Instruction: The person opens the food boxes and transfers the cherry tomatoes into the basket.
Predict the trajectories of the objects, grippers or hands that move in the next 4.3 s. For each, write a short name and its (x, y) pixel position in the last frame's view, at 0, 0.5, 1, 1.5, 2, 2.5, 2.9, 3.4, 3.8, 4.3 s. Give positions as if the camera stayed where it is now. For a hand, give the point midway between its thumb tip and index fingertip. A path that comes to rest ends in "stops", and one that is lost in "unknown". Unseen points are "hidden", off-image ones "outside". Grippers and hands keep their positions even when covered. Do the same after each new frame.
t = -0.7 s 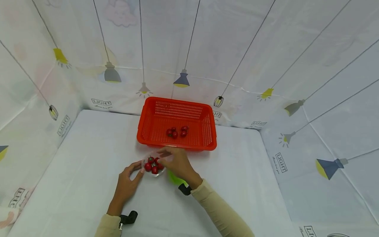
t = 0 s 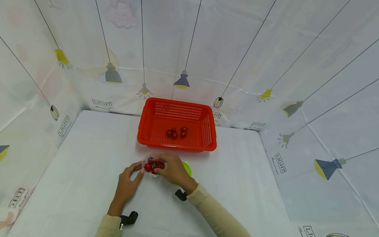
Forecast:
right hand: (159, 164) (160, 165) (159, 169) (158, 170) (156, 174) (157, 173) (158, 170) (160, 173) (160, 172) (160, 166)

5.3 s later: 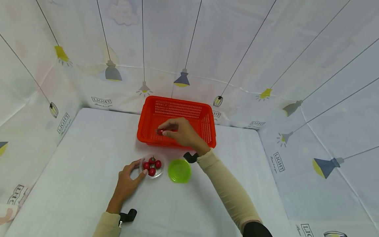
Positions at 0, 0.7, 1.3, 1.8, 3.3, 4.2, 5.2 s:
red cherry tomato: (160, 132) (160, 123) (163, 118) (164, 120) (165, 128) stops
right hand: (166, 132) (166, 123) (169, 117) (170, 119) (171, 127) (171, 114) (161, 153)

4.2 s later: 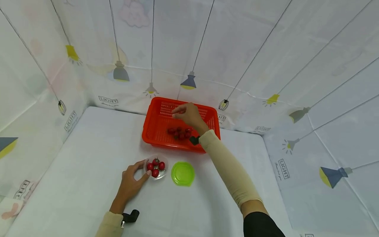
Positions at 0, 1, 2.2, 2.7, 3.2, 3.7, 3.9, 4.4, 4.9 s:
red cherry tomato: (150, 167) (150, 167) (150, 167) (150, 167) (151, 167) (151, 167) (152, 166) (154, 164) (156, 161)
right hand: (177, 116) (166, 154) (161, 163) (157, 164) (155, 168) (156, 168) (156, 166) (160, 163) (162, 161)

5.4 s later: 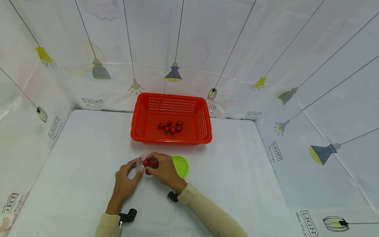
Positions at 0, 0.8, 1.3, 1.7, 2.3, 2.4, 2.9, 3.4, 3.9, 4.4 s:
red cherry tomato: (146, 163) (150, 164) (154, 152) (158, 140) (171, 118) (172, 116) (175, 109) (171, 107) (172, 112) (172, 118)
right hand: (151, 162) (155, 163) (159, 152) (162, 140) (175, 118) (177, 116) (180, 110) (176, 109) (176, 113) (178, 119)

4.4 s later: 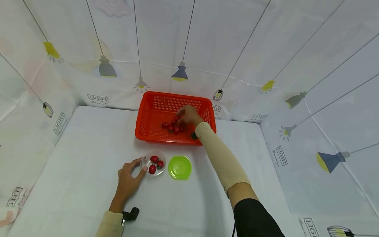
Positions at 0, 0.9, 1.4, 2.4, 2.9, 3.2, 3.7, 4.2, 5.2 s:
red cherry tomato: (155, 159) (155, 159) (155, 159) (155, 159) (155, 159) (153, 160) (148, 162) (147, 162) (156, 148)
right hand: (183, 119) (182, 120) (178, 110) (164, 150) (159, 157) (156, 159) (151, 162) (150, 162) (161, 148)

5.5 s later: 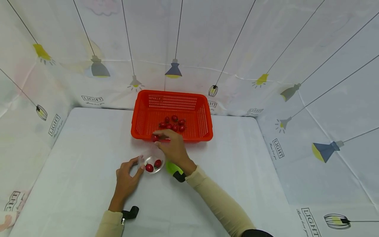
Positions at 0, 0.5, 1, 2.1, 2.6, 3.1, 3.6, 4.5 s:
red cherry tomato: (155, 138) (158, 130) (160, 124) (162, 111) (165, 113) (165, 118) (164, 121) (160, 125)
right hand: (160, 138) (163, 130) (166, 124) (167, 110) (170, 113) (170, 118) (169, 120) (165, 117)

